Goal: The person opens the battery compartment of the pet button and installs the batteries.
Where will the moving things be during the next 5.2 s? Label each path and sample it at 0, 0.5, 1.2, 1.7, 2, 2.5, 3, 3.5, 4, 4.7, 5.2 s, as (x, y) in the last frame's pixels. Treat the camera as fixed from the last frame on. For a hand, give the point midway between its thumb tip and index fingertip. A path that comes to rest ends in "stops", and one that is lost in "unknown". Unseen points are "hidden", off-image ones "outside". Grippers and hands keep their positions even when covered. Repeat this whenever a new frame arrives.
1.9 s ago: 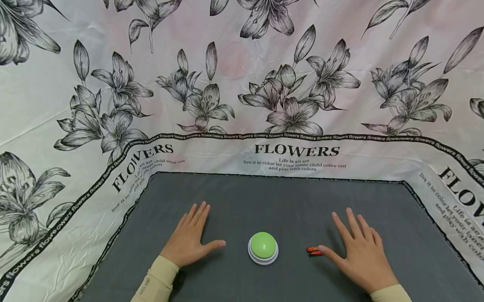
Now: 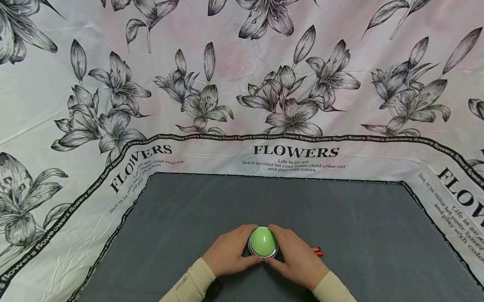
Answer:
white battery cover: hidden hidden hidden (263, 242) (262, 246) (262, 251) stops
right hand: (269, 242) (269, 239) (272, 239) (270, 247) (270, 253) (267, 254) (264, 253) (264, 255) (265, 256) (265, 254) (268, 256)

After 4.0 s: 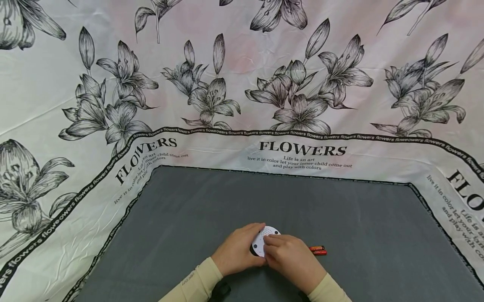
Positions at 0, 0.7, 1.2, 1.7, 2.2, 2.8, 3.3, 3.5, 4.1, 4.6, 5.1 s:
white battery cover: (261, 246) (262, 247) (263, 249) (263, 247) (265, 245) (274, 240) (331, 247) (351, 253) (355, 256) stops
right hand: (270, 254) (269, 251) (272, 254) (273, 252) (276, 251) (286, 245) (339, 252) (358, 260) (363, 262) (330, 251) (316, 249)

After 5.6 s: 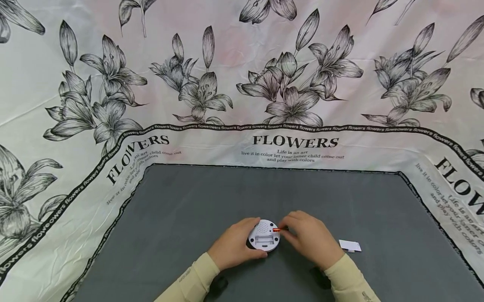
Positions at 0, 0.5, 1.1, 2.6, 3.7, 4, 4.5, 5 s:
red and black battery: (279, 230) (265, 237) stops
red and black battery: (319, 246) (319, 246) (319, 246) (319, 246) (319, 246) (319, 246) (319, 246) (319, 269)
right hand: (283, 232) (271, 238) (273, 238) (272, 235) (284, 236) (303, 247) (324, 266) (318, 267)

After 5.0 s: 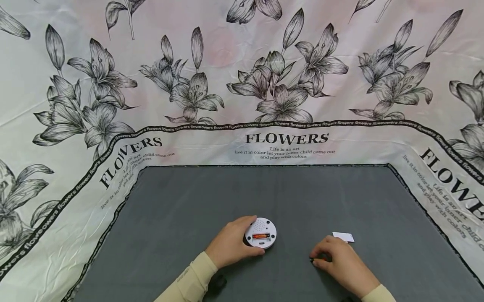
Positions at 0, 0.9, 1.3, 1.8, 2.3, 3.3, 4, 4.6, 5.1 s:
red and black battery: (313, 260) (292, 246) (283, 239) (283, 239) (284, 240) (253, 238) (261, 236) stops
right hand: (313, 259) (281, 242) (286, 239) (288, 238) (287, 239) (256, 238) (256, 236) (258, 237) (260, 238)

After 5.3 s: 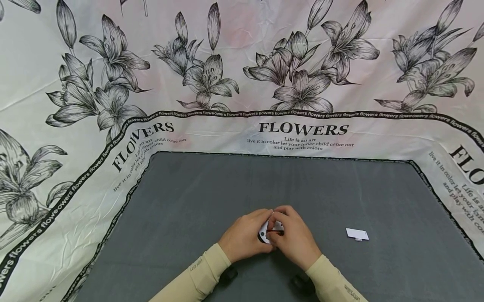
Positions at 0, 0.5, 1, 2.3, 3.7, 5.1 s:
white battery cover: (357, 234) (357, 234) (362, 234) (322, 228) (272, 230) (272, 231)
right hand: (272, 231) (290, 225) (355, 235) (327, 233) (278, 238) (279, 237)

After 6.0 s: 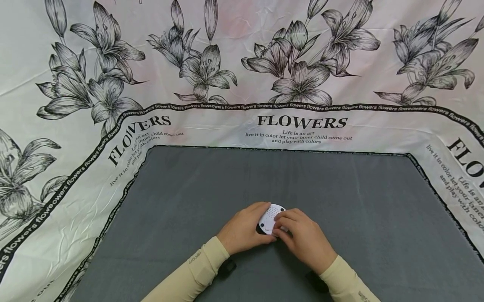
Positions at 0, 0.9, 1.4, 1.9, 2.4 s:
left hand: (276, 218) (276, 219) (277, 214) (274, 206) (274, 213)
right hand: (278, 228) (278, 231) (281, 226) (281, 215) (282, 213)

